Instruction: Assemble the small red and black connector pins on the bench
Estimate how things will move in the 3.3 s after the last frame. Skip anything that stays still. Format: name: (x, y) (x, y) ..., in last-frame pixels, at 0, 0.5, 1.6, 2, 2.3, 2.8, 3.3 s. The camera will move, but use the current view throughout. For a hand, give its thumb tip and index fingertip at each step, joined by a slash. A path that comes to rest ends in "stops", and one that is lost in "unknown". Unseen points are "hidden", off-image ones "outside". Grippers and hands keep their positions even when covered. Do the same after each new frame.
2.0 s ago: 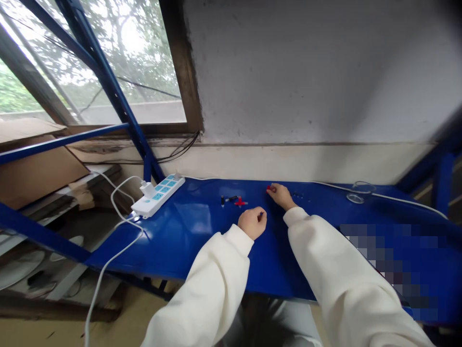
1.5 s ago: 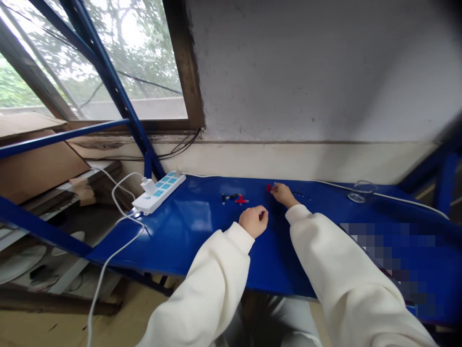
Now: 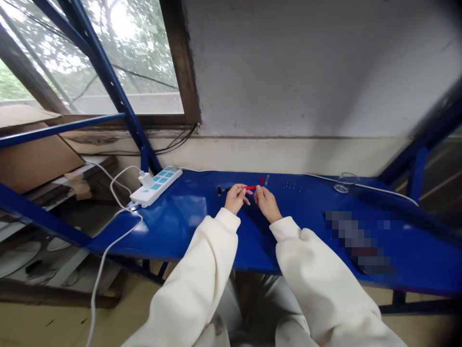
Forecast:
red connector: (250, 188) (252, 189) (243, 188) (248, 194) (248, 195) (266, 187) (263, 184)
left hand: (247, 187)/(246, 188) (251, 189)/(249, 188) (240, 184)/(240, 191) (249, 189)/(247, 192) (248, 189)/(248, 195) (250, 192)/(250, 197) (255, 196)/(254, 203)
right hand: (260, 187)/(257, 197) (259, 185)/(261, 196) (263, 184)/(262, 192) (249, 195)/(249, 195) (247, 199)/(248, 200) (265, 188)/(267, 190) (263, 187)/(264, 188)

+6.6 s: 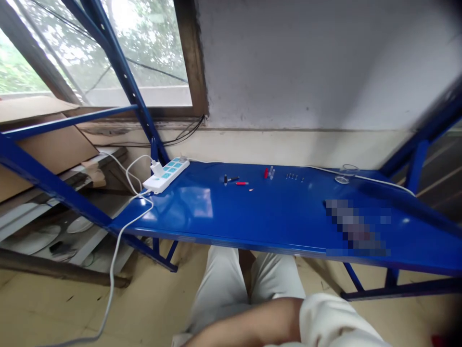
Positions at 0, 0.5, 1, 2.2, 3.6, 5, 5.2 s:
red connector: (242, 183) (242, 183) hidden (253, 173) (253, 175) (253, 178) (253, 180)
white power cable: (120, 233) (126, 231) (133, 227) stops

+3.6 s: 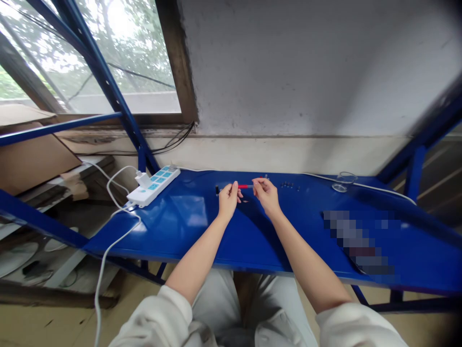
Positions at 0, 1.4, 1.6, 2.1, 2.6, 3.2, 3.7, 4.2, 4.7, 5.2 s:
red connector: (243, 187) (243, 190) (243, 194) (263, 188) (260, 185) (260, 186) (260, 186) (260, 186) (260, 186) hidden
black connector: (225, 189) (225, 189) (225, 189) (225, 189) (225, 189) (225, 189) (225, 189) (232, 188) (239, 188) (247, 188)
clear plastic sleeve: (250, 186) (247, 188) (247, 193) hidden hidden (266, 186) (266, 185) (266, 185) (266, 185) hidden
left hand: (237, 184)/(240, 192) (241, 187)/(246, 187) (243, 189)/(246, 187) (248, 194)/(249, 197) (253, 200)/(252, 207) (251, 199)/(250, 207) (241, 196)/(241, 183) (230, 193)/(234, 189) (229, 195)/(236, 189) (245, 185)/(242, 184)
right hand: (256, 181)/(253, 182) (242, 196)/(244, 197) (242, 199)/(245, 200) (262, 190)/(264, 191) (260, 189)/(262, 190) (266, 191)/(268, 192) (262, 193)/(268, 194) (254, 192)/(256, 198) (250, 191)/(253, 199) (254, 186)/(252, 191)

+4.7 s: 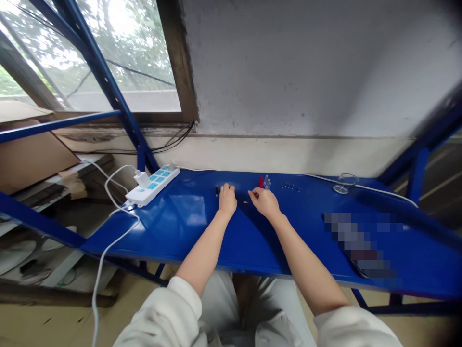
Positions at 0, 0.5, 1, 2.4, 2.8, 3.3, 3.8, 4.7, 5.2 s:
black connector: (240, 189) (247, 189) (250, 190) (249, 188) (247, 189) (245, 189) (248, 188) (244, 189) (241, 188)
left hand: (229, 195)/(236, 190) (245, 186)/(243, 184) (248, 187)/(245, 188) (246, 186)/(246, 189) (242, 185)/(243, 193) (241, 184)/(238, 197) (244, 185)/(246, 189) (239, 183)/(236, 194) (237, 182)/(238, 190)
right hand: (251, 192)/(253, 199) (254, 187)/(252, 192) (256, 186)/(254, 192) (256, 186)/(253, 187) (254, 187)/(251, 193) (252, 189)/(250, 195) (254, 187)/(252, 193) (250, 190)/(248, 191) (250, 192)/(248, 189)

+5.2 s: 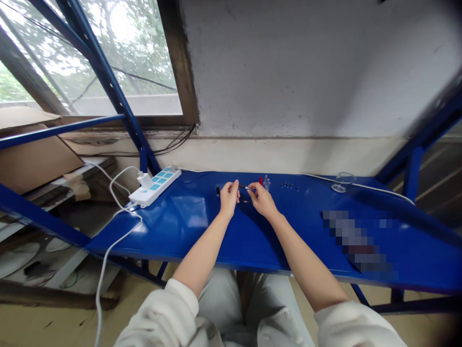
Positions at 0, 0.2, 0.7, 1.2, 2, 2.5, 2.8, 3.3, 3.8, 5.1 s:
black connector: (242, 187) (243, 186) (242, 188) (248, 195) (259, 188) stops
black connector: (218, 190) (218, 190) (218, 190) (218, 190) (218, 190) (218, 190) (218, 190) (218, 190) (218, 190) (246, 188)
clear plastic sleeve: (248, 188) (250, 189) (258, 192) (267, 190) (267, 189) (267, 190) (267, 190) (267, 189) (267, 189) hidden
left hand: (238, 182)/(238, 189) (246, 186)/(245, 187) (247, 190)/(245, 191) (253, 198)/(253, 198) (260, 191)/(259, 192) (260, 193)/(259, 192) (261, 194)/(258, 192) (260, 194)/(258, 193) (243, 185)/(226, 172) (245, 184)/(245, 182)
right hand: (250, 192)/(248, 188) (250, 193)/(249, 189) (260, 199)/(259, 198) (267, 194)/(268, 195) (268, 194)/(269, 195) (267, 194)/(270, 194) (266, 196)/(272, 196) (266, 197)/(272, 196) (263, 197)/(269, 199) (256, 182)/(252, 195)

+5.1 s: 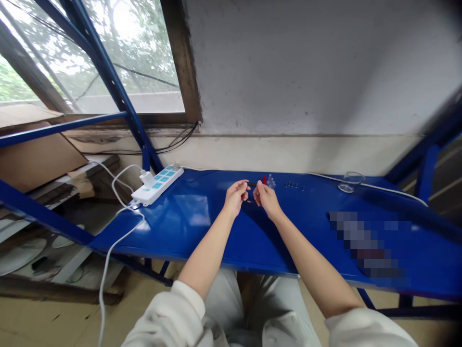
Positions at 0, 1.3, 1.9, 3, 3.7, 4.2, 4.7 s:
black connector: (250, 187) (245, 185) (251, 189) (262, 193) stops
clear plastic sleeve: hidden (251, 186) (256, 190) (271, 196) (272, 196) hidden hidden
left hand: (248, 183)/(248, 181) (240, 179)/(240, 186) (252, 185)/(250, 189) (262, 198)/(259, 198) (258, 199)/(260, 191) (256, 191)/(256, 188) (256, 192)/(256, 189)
right hand: (260, 181)/(255, 194) (253, 189)/(251, 186) (256, 193)/(254, 191) (270, 200)/(273, 201) (271, 200)/(273, 201) (262, 201)/(262, 202) (263, 201)/(262, 200)

